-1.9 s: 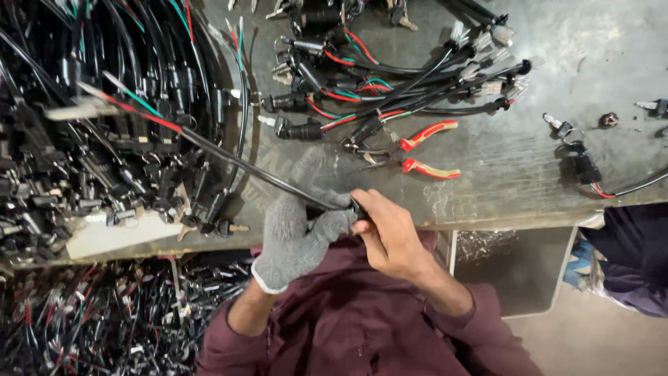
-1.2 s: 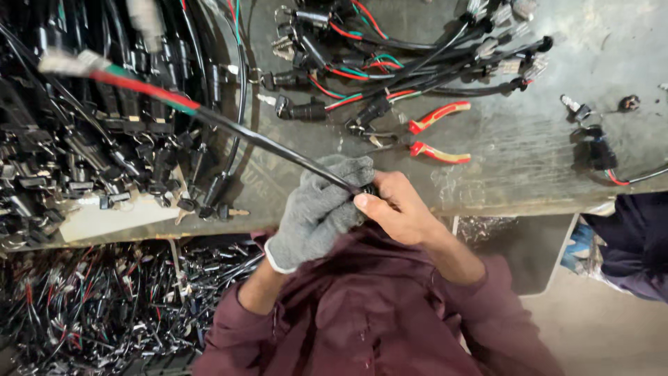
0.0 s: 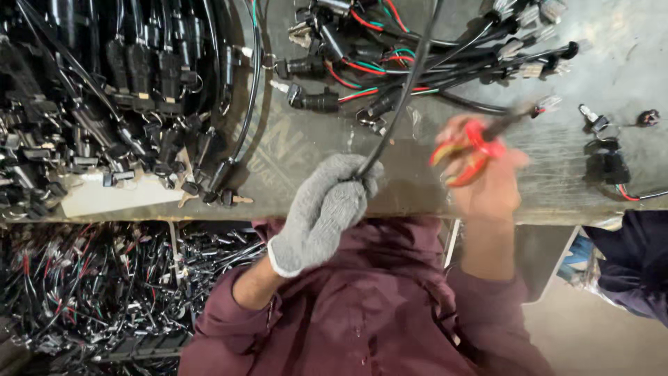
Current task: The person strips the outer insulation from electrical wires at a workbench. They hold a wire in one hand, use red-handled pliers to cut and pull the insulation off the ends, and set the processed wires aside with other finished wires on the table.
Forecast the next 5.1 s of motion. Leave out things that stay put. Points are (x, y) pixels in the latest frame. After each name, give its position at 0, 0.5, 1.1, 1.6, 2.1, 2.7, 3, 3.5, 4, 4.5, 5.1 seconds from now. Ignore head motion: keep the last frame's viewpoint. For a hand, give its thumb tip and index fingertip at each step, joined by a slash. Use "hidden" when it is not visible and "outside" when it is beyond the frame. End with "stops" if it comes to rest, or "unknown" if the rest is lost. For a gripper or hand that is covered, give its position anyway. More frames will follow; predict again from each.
red and yellow pliers: (475, 144) (384, 185) (389, 205) (381, 212) (383, 204) (385, 195) (424, 141) stops
black cable with key switch: (402, 104) (436, 137) (418, 126) (413, 124) (416, 123) (431, 131) hidden hidden hidden hidden hidden
black cable with key switch: (381, 90) (381, 90) (381, 90) (381, 90) (381, 90) (381, 90) (381, 90) (359, 106) (329, 220) (285, 189) (435, 214)
left hand: (355, 191)/(370, 169) (342, 214)/(343, 167) (358, 223)/(346, 183) (334, 218)/(338, 184) (362, 229)/(355, 173) (358, 207)/(345, 161) (170, 69)/outside (345, 124)/(339, 96) (349, 196)/(357, 170) (278, 205)/(299, 215) (379, 236)/(386, 221)
right hand: (425, 173)/(427, 160) (345, 172)/(386, 165) (377, 207)/(384, 184) (372, 218)/(384, 202) (367, 193)/(388, 188) (364, 176)/(387, 170) (383, 111)/(400, 71) (366, 105)/(376, 97) (320, 231)/(312, 240) (359, 201)/(369, 174) outside/(584, 176)

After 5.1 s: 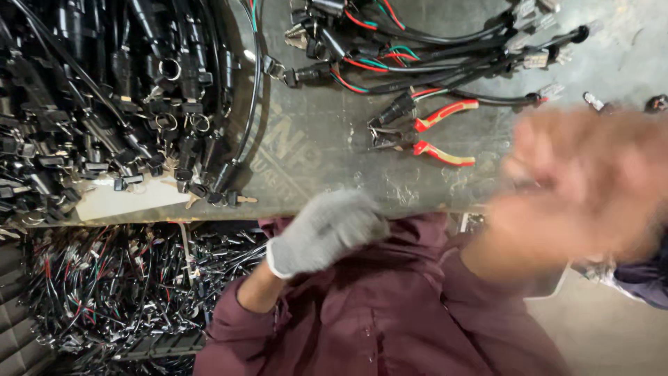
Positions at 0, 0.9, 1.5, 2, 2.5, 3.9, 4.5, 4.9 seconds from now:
red and yellow pliers: (423, 137) (423, 137) (423, 137) (423, 137) (423, 137) (431, 144) (381, 189) (385, 189)
black cable with key switch: (438, 209) (265, 220) (343, 108) (390, 98) (359, 105) (390, 104) (439, 143) (423, 167)
black cable with key switch: (440, 91) (440, 91) (440, 91) (440, 91) (440, 91) (440, 115) (444, 108) (425, 117)
left hand: (383, 232)/(389, 217) (358, 208)/(341, 191) (353, 201)/(341, 160) (369, 219)/(364, 193) (369, 204)/(352, 149) (354, 184)/(363, 168) (332, 233)/(333, 215) (346, 234)/(370, 186)
right hand: outside/(586, 165) (379, 204)/(369, 175) (378, 194)/(381, 165) (378, 184)/(379, 158) (384, 201)/(377, 199) (411, 161)/(446, 132) (385, 197)/(374, 161) (366, 186)/(380, 173)

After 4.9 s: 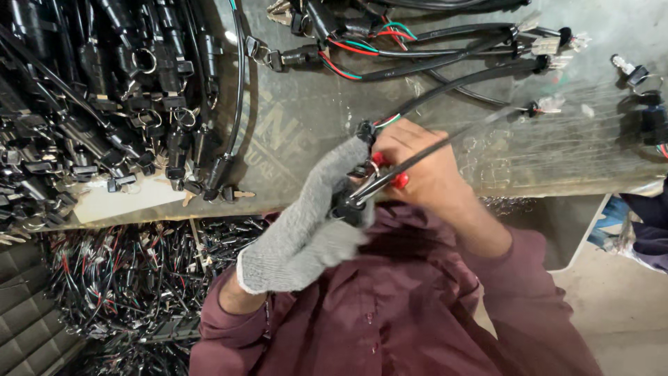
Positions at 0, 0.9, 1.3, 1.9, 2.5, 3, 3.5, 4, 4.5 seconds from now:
red and yellow pliers: (388, 173) (399, 190) (392, 187) (389, 189) (394, 192) (393, 168) (380, 192) (464, 93) (464, 93)
black cable with key switch: (428, 151) (433, 112) (431, 110) (452, 189) (453, 183) (283, 118) (58, 32) stops
black cable with key switch: (428, 97) (423, 108) (422, 109) (408, 104) (410, 103) (420, 95) (402, 100) (394, 115) (317, 263)
left hand: (348, 226)/(372, 173) (363, 208)/(340, 163) (341, 198)/(339, 158) (375, 250)/(383, 177) (368, 240)/(380, 174) (161, 125)/(85, 76) (352, 140)/(350, 110) (369, 206)/(360, 163) (351, 186)/(351, 149)
right hand: (369, 170)/(383, 156) (388, 192)/(397, 168) (375, 196)/(389, 169) (369, 192)/(381, 174) (367, 184)/(380, 170) (360, 175)/(383, 149) (385, 179)/(378, 169) (407, 154)/(375, 146) (348, 273)/(346, 265)

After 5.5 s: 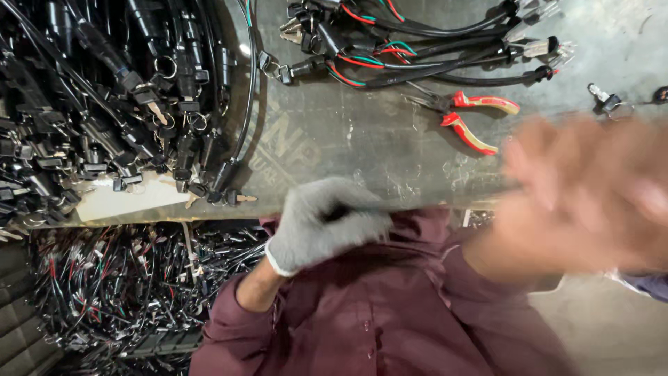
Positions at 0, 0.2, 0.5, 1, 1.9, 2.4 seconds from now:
black cable with key switch: (428, 207) (320, 101) (277, 204) (282, 211) (288, 209) (287, 104)
left hand: (377, 223)/(376, 201) (320, 161)/(335, 143) (340, 189)/(333, 171) (345, 199)/(332, 157) (351, 245)/(360, 207) (345, 195)/(343, 166)
right hand: (652, 187)/(586, 186) (361, 176)/(354, 128) (365, 192)/(366, 166) (379, 201)/(357, 173) (361, 229)/(339, 211) (373, 183)/(375, 155)

